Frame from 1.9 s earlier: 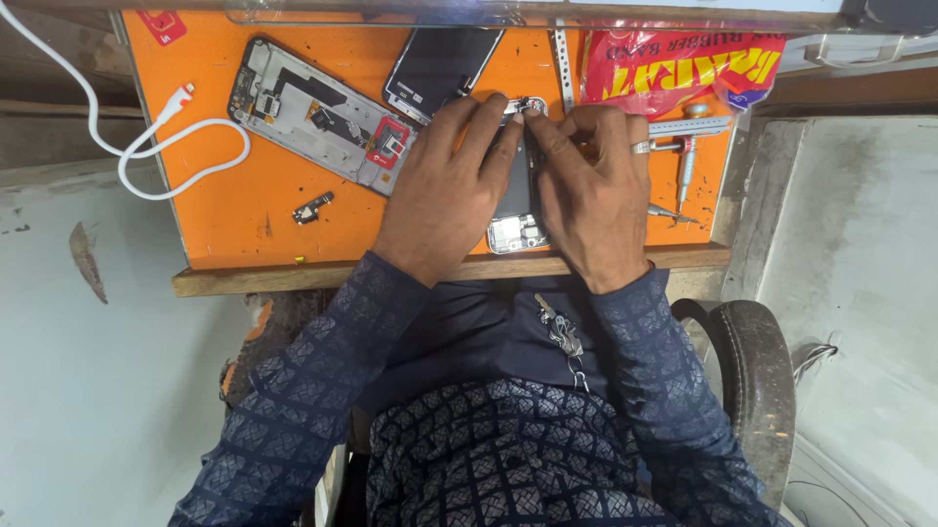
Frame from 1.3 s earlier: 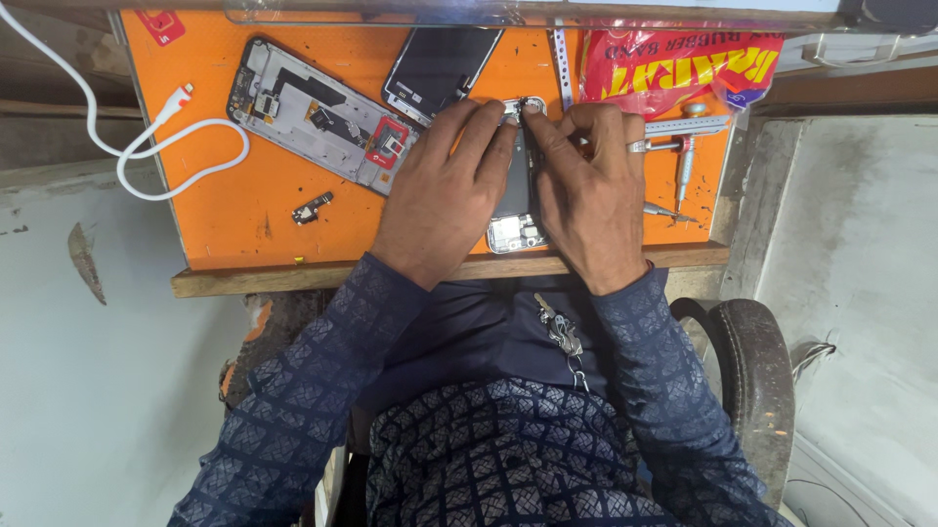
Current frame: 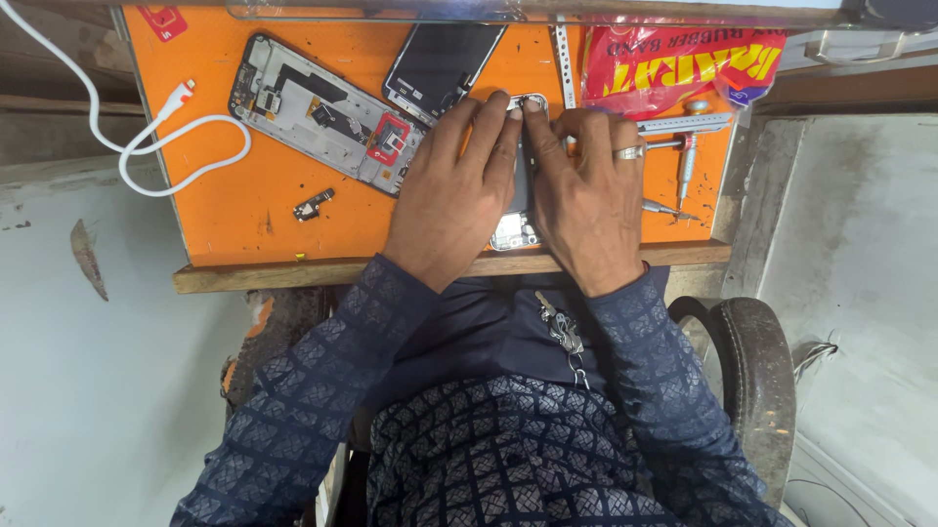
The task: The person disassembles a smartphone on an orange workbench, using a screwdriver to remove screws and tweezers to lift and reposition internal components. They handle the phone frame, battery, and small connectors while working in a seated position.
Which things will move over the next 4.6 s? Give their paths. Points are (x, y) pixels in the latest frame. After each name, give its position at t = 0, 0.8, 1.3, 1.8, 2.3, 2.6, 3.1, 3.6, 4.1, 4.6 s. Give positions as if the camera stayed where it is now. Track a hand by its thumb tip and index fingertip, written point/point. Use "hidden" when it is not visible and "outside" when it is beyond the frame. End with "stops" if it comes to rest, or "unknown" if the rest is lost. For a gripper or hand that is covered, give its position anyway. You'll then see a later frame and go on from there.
left hand: (503, 162)/(506, 111) (499, 166)/(505, 114) (499, 153)/(508, 105) (511, 106)/(502, 100) stops
right hand: (548, 158)/(532, 102) (550, 163)/(533, 104) (550, 166)/(533, 110) (553, 162)/(529, 111) (562, 172)/(540, 122) (542, 173)/(529, 119) (540, 170)/(531, 113) stops

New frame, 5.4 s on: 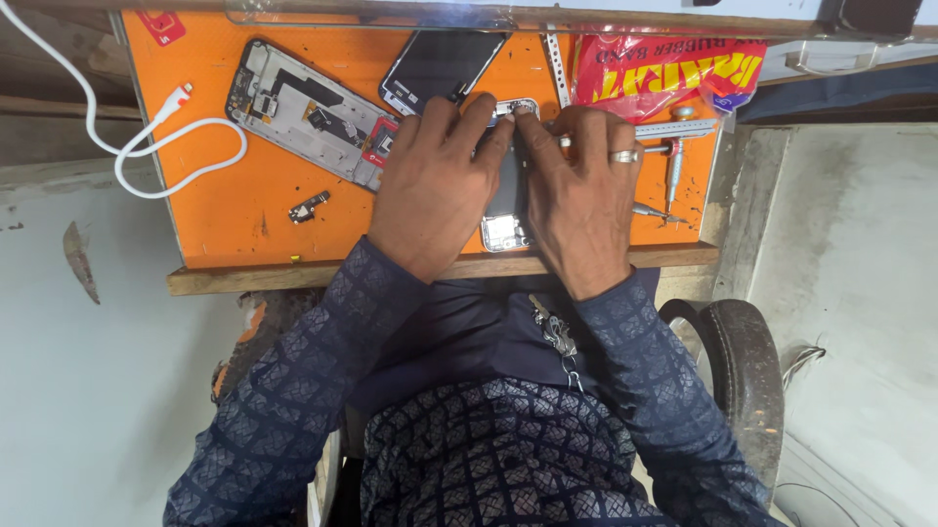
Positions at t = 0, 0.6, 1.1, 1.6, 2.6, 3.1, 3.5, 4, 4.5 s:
left hand: (490, 163)/(502, 116) (488, 159)/(500, 110) (489, 157)/(500, 110) (489, 157)/(499, 108) (487, 161)/(499, 113) (467, 141)/(481, 96) (446, 118)/(467, 78) (382, 106)/(398, 66) (389, 131)/(400, 91)
right hand: (540, 159)/(524, 107) (577, 147)/(558, 101) (553, 130)/(538, 90) (542, 138)/(524, 101) (545, 127)/(548, 108) (533, 114)/(529, 105) (535, 115)/(530, 106) (541, 111)/(532, 106) (529, 111)/(524, 99)

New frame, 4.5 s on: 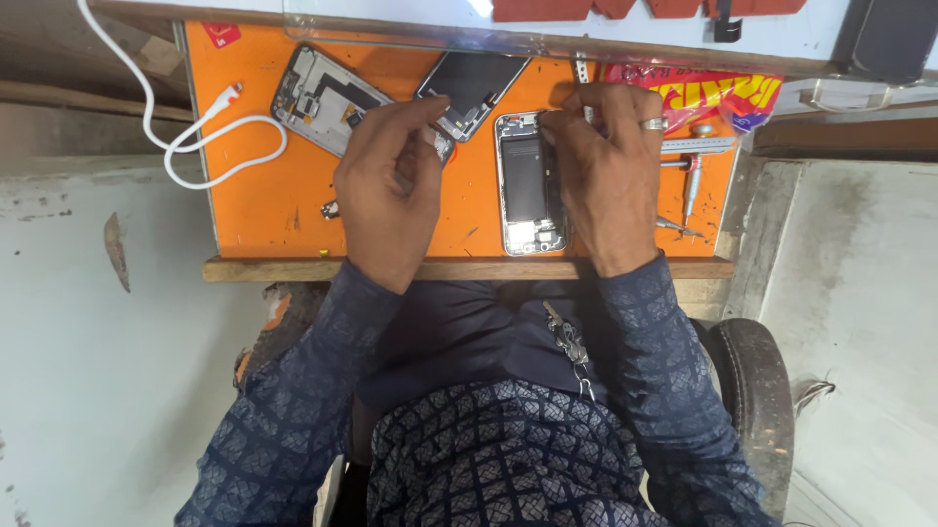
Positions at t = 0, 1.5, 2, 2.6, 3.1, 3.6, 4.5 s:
small black phone component with flex connector: hidden hidden (559, 143) (549, 151) (550, 153) (549, 157) (545, 158)
left hand: (424, 141)/(438, 105) (447, 145)/(471, 116) (542, 159)/(548, 134) (533, 155)/(534, 135) (535, 160)/(536, 142) (537, 169)/(538, 148) (532, 171)/(531, 150)
right hand: (552, 131)/(548, 120) (561, 139)/(554, 126) (565, 157)/(578, 145) (560, 172)/(573, 146) (556, 169)/(573, 143) (551, 163)/(565, 143) (548, 163)/(562, 136)

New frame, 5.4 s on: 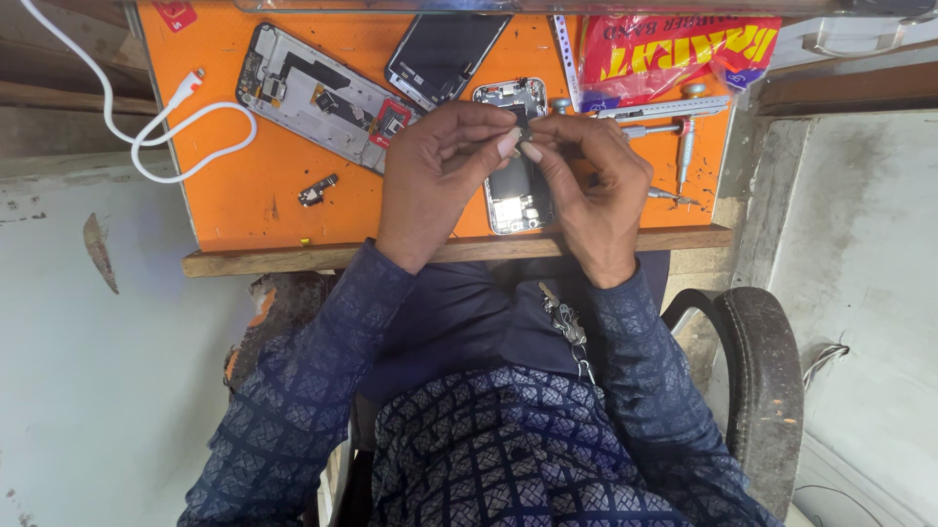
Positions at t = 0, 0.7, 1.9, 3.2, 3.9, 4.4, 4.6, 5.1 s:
small black phone component with flex connector: (522, 132) (530, 77) (545, 65) (534, 78) (518, 81) (516, 81) (514, 81) (524, 83)
left hand: (510, 143)/(507, 123) (518, 103)/(529, 59) (518, 107)/(537, 54) (497, 118)/(539, 41) (488, 116)/(503, 79) (491, 124)/(502, 92) (495, 126)/(506, 87) (489, 137)/(505, 88)
right hand: (532, 147)/(541, 123) (566, 129)/(574, 117) (562, 68)/(560, 53) (534, 87)/(543, 64) (559, 106)/(532, 86) (561, 106)/(529, 81) (570, 107)/(528, 82) (588, 111)/(532, 79)

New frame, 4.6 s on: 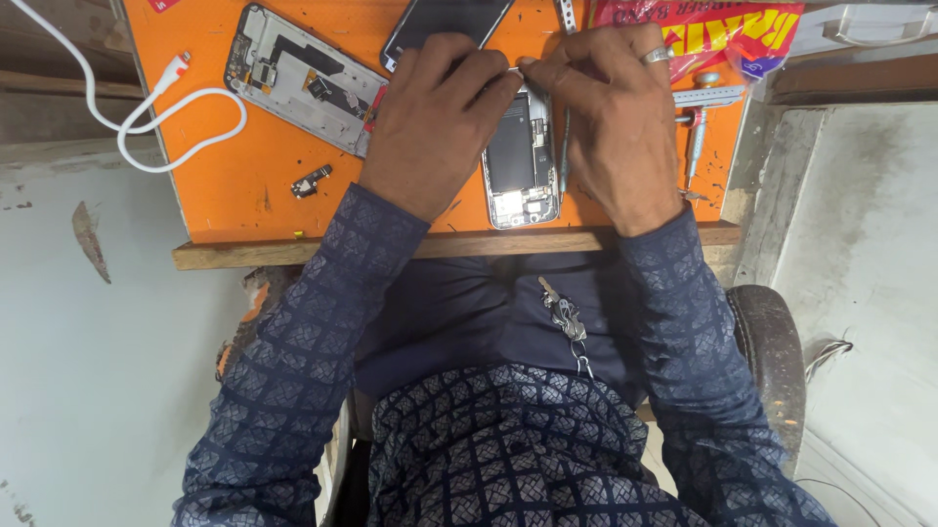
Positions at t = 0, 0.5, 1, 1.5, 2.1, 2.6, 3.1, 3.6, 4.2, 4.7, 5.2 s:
small black phone component with flex connector: (519, 69) (529, 71) (530, 75) stops
right hand: (575, 97)/(533, 70) (594, 101)/(537, 67) (585, 106)/(550, 73) (555, 88)/(544, 72) (560, 80)/(550, 73) (558, 83)/(551, 75) (563, 83)/(561, 76) (581, 60)/(562, 51) (570, 123)/(542, 89) (567, 119)/(539, 83) (562, 112)/(536, 93)

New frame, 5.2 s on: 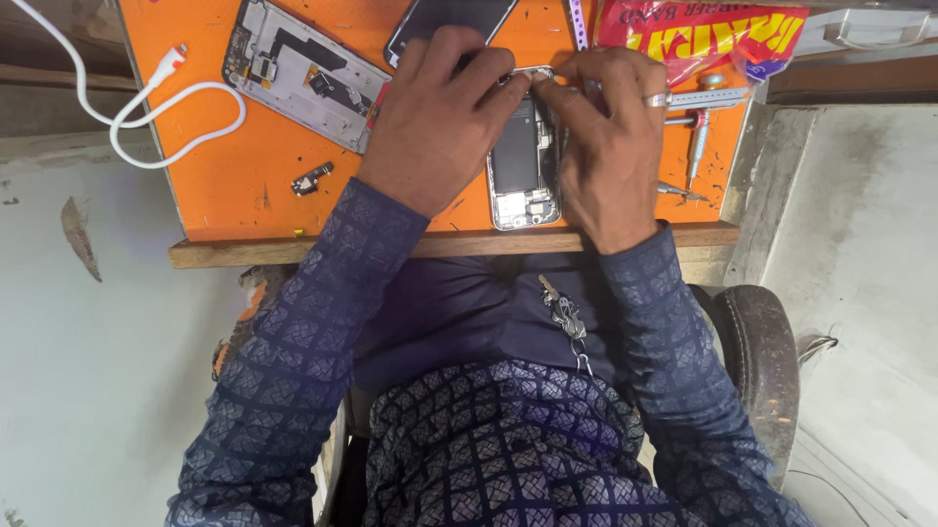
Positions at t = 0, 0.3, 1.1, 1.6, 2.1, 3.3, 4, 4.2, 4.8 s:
left hand: (498, 104)/(513, 77) (494, 110)/(510, 82) (509, 111)/(514, 88) (524, 101)/(515, 88) (522, 101)/(513, 93) (512, 106)/(511, 89) (516, 99)/(516, 81) (513, 102)/(508, 89) (507, 104)/(507, 88)
right hand: (568, 109)/(543, 90) (596, 128)/(573, 96) (576, 129)/(549, 103) (577, 132)/(557, 93) (569, 106)/(568, 84) (552, 84)/(553, 68) (546, 78)/(559, 68) (545, 76)/(560, 64) (559, 95)/(562, 73)

